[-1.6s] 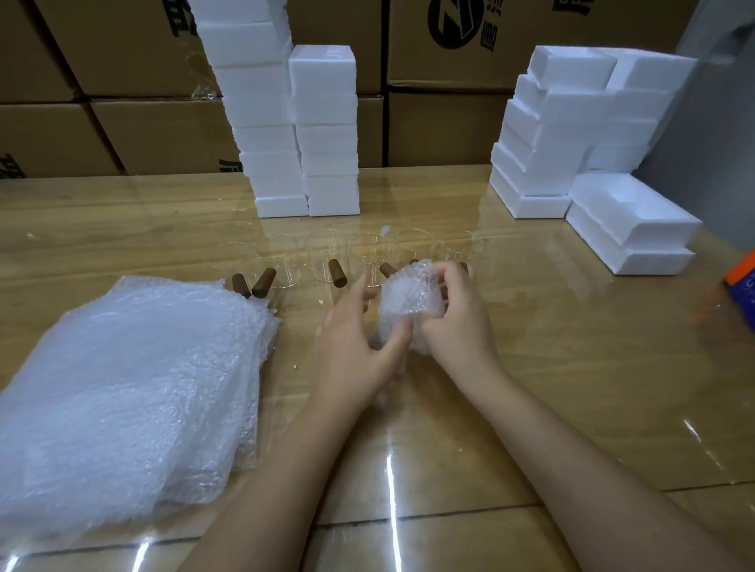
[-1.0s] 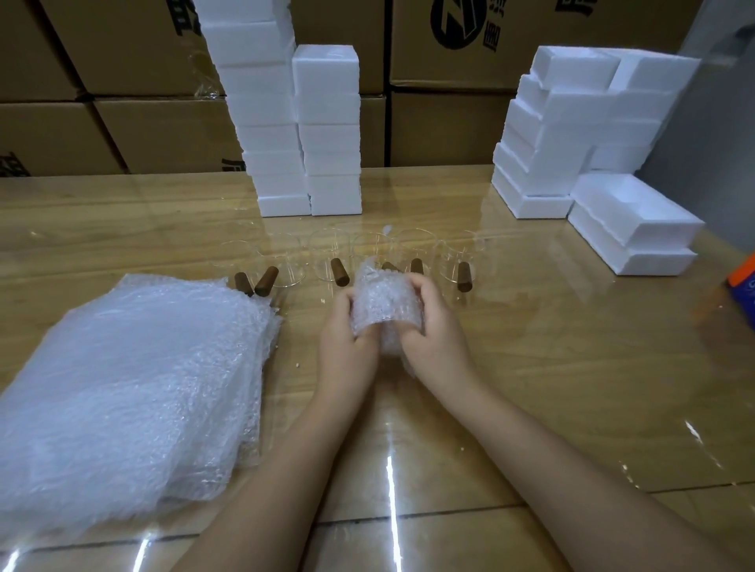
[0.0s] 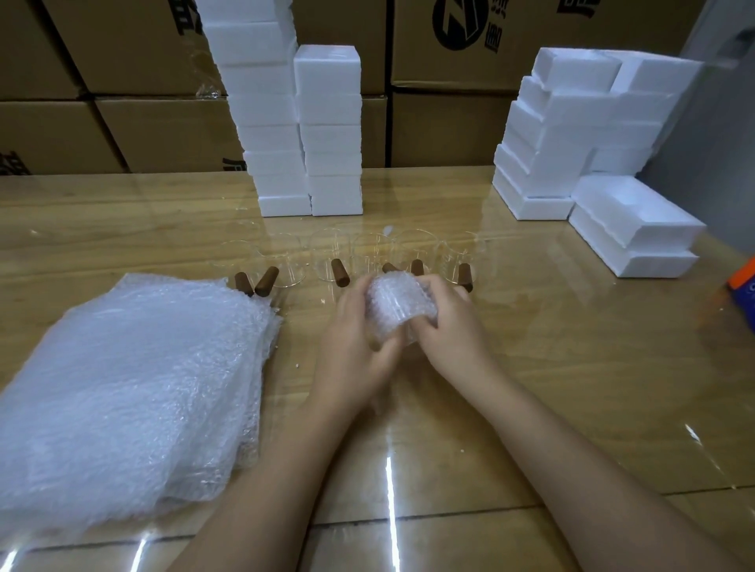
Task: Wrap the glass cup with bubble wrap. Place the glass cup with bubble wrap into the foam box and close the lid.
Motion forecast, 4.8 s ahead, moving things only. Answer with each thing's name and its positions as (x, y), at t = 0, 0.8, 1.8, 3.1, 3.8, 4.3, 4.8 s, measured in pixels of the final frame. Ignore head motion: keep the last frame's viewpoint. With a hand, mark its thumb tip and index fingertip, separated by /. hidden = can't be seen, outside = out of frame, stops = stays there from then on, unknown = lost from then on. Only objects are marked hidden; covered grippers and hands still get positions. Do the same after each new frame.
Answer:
bubble-wrapped glass cup: (399, 303) (383, 318) (381, 326) (377, 315) (326, 287) (373, 315) (397, 319)
white foam box base: (638, 215) (638, 215) (638, 215) (634, 204) (469, 270) (438, 364) (438, 364)
left hand: (406, 323)/(372, 267) (417, 343)/(386, 288) (414, 345)/(386, 293) (404, 336)/(374, 288) (353, 296)/(307, 257) (386, 328)/(373, 285) (413, 349)/(395, 259)
right hand: (413, 316)/(405, 283) (411, 290)/(395, 292) (377, 320)/(373, 333) (623, 229)/(640, 205) (532, 301)/(526, 288) (528, 319)/(515, 310) (429, 264)/(449, 306)

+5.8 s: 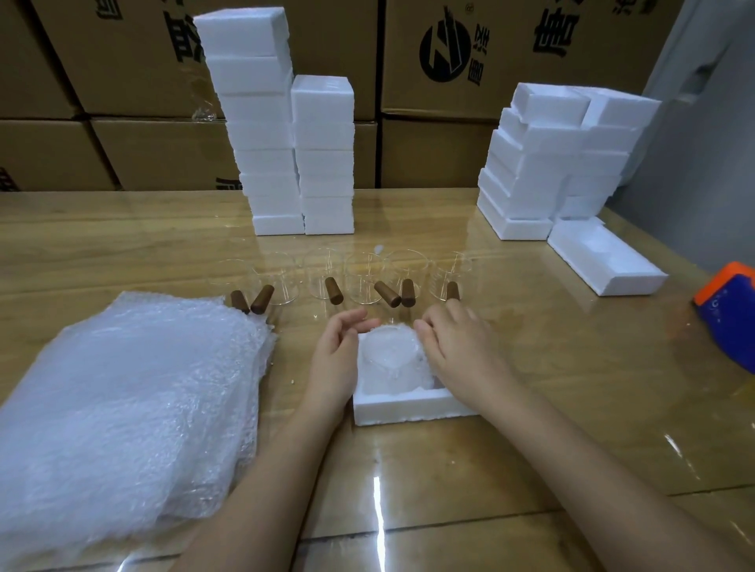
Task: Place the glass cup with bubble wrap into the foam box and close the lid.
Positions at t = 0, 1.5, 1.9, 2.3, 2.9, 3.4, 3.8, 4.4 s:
white foam box base: (420, 392) (420, 392) (420, 392) (420, 392) (420, 392) (420, 392) (420, 392) (446, 406)
white foam box lid: (605, 257) (603, 253) (568, 233) (476, 262) (438, 342) stops
left hand: (352, 329)/(367, 314) (360, 329)/(371, 316) (362, 328)/(370, 315) (334, 311)/(354, 302) (366, 325)/(362, 303) (361, 327)/(364, 314) (362, 329)/(366, 315) (382, 324)/(371, 370)
right hand: (420, 317)/(424, 322) (607, 301)/(613, 265) (578, 262)/(610, 228) (545, 262)/(520, 268) (495, 303)/(477, 312) (485, 305)/(475, 309) (476, 330)/(470, 306) (475, 325)/(472, 340)

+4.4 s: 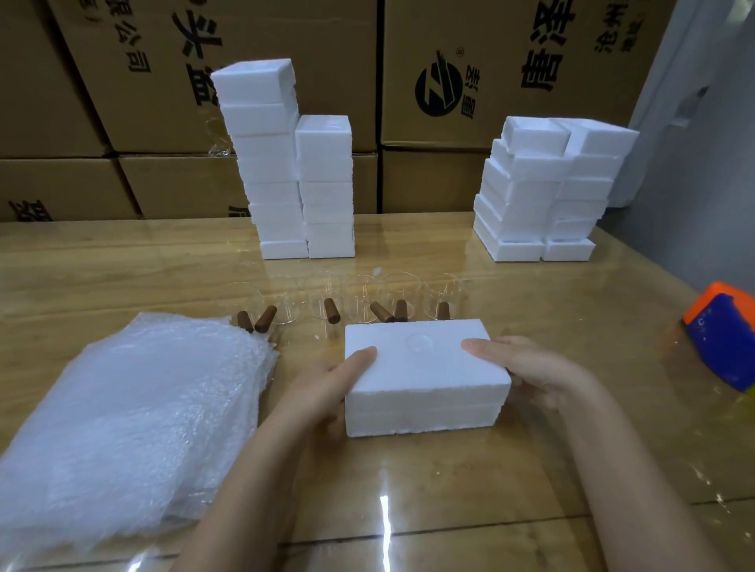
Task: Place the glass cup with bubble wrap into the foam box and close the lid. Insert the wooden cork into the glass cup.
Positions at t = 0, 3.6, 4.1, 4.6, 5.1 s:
white foam box base: (425, 416) (319, 114) stops
white foam box lid: (425, 362) (320, 84) stops

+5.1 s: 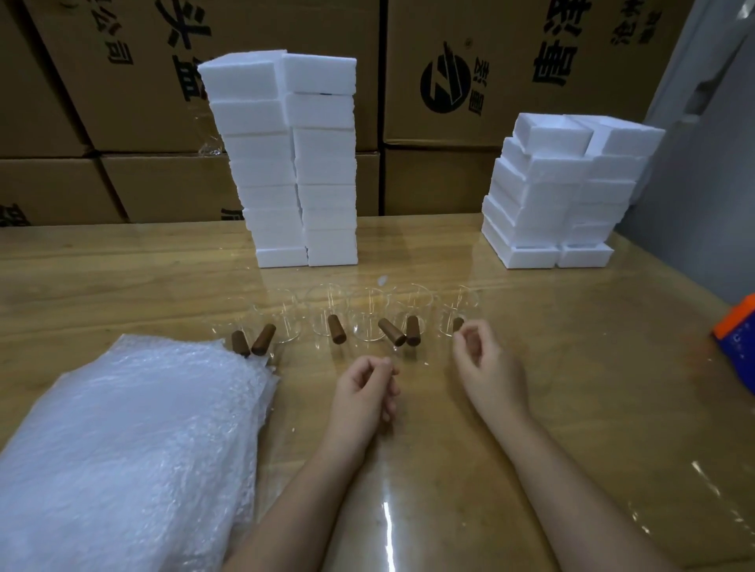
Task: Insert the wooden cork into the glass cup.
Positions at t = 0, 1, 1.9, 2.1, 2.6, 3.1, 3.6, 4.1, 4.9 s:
glass cup with wooden handle: (457, 309) (466, 287) (391, 344) (395, 347) (392, 345) (410, 340) (393, 335) (380, 336) (398, 349)
left hand: (387, 363)/(397, 377) (361, 344)/(380, 350) (373, 339)/(388, 326) (363, 333)/(388, 320) (375, 350)/(397, 336) (409, 369)/(386, 351) (376, 350)/(387, 331) (354, 344)/(388, 331) (387, 356)/(402, 338)
right hand: (456, 337)/(456, 339) (493, 323)/(475, 314) (424, 346)/(417, 364) (416, 346)/(410, 377) (407, 352)/(420, 382) (449, 327)/(432, 362) (431, 343)/(417, 364) (416, 364)/(412, 316) (410, 359)/(414, 309)

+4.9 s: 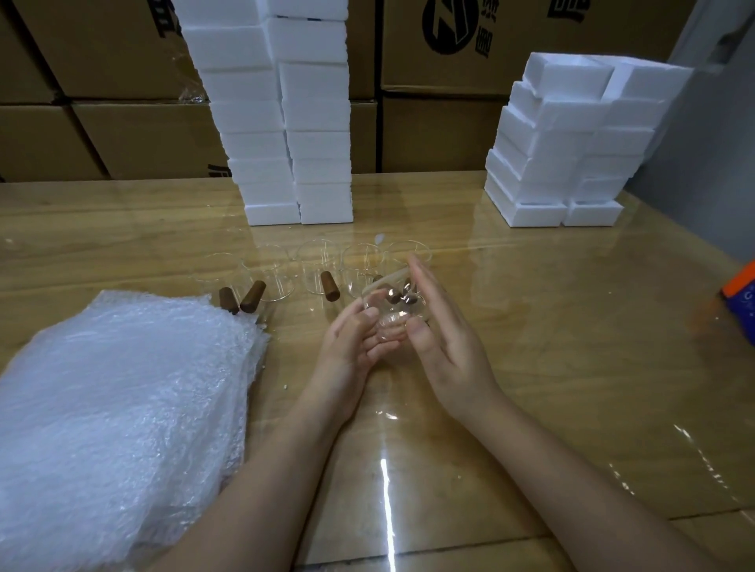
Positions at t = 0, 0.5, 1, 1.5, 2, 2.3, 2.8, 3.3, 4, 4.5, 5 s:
glass cup with wooden handle: (394, 303) (374, 287) (384, 297) (384, 299) (360, 286) (384, 301) (393, 322) (412, 312) (400, 316) (425, 306) (431, 298)
left hand: (382, 309)/(398, 292) (351, 299)/(377, 287) (376, 306)/(384, 284) (371, 306)/(384, 289) (349, 294)/(361, 284) (377, 310)/(386, 291) (366, 293)/(387, 289) (431, 327)/(390, 274) (402, 314)/(381, 278) (455, 349)/(400, 281) (421, 332)/(397, 282)
right hand: (406, 311)/(412, 259) (404, 315)/(407, 270) (403, 324)/(404, 270) (410, 308)/(409, 265) (389, 332)/(389, 282) (405, 314)/(407, 263) (390, 325)/(400, 276) (425, 298)/(420, 272) (407, 308)/(403, 277) (445, 290)/(428, 278) (451, 286)/(433, 270)

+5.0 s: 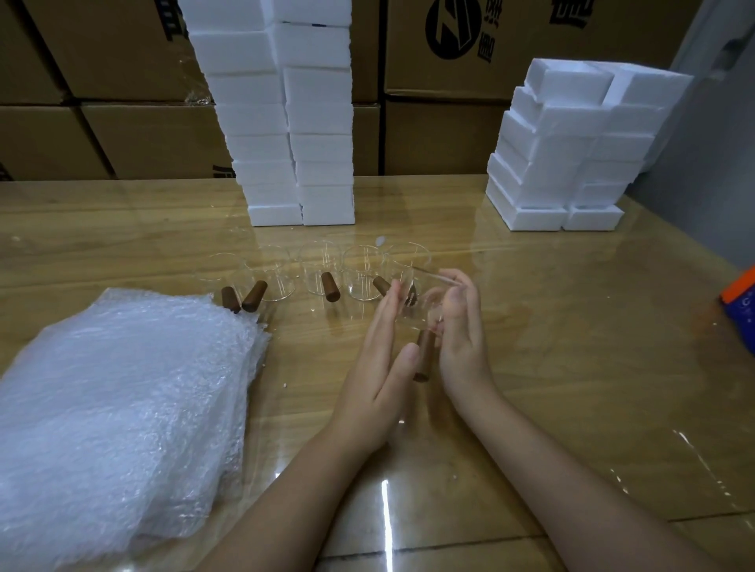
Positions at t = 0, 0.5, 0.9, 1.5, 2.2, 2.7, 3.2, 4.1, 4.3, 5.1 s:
glass cup with wooden handle: (428, 300) (401, 324) (395, 337) (385, 338) (392, 326) (393, 329) (386, 338) (395, 331) (399, 333) (372, 340)
left hand: (418, 333)/(396, 284) (415, 326)/(380, 270) (400, 323)/(407, 306) (373, 306)/(399, 312) (385, 314)/(391, 293) (384, 311)/(390, 295) (371, 301)/(390, 304) (398, 322)/(400, 306) (420, 331)/(416, 310) (328, 303)/(361, 320)
right hand: (448, 289)/(431, 272) (421, 301)/(400, 298) (410, 305)/(392, 321) (365, 347)/(376, 300) (399, 313)/(390, 294) (399, 316)/(396, 292) (374, 349)/(368, 307) (405, 302)/(381, 309) (429, 286)/(378, 294) (381, 355)/(388, 344)

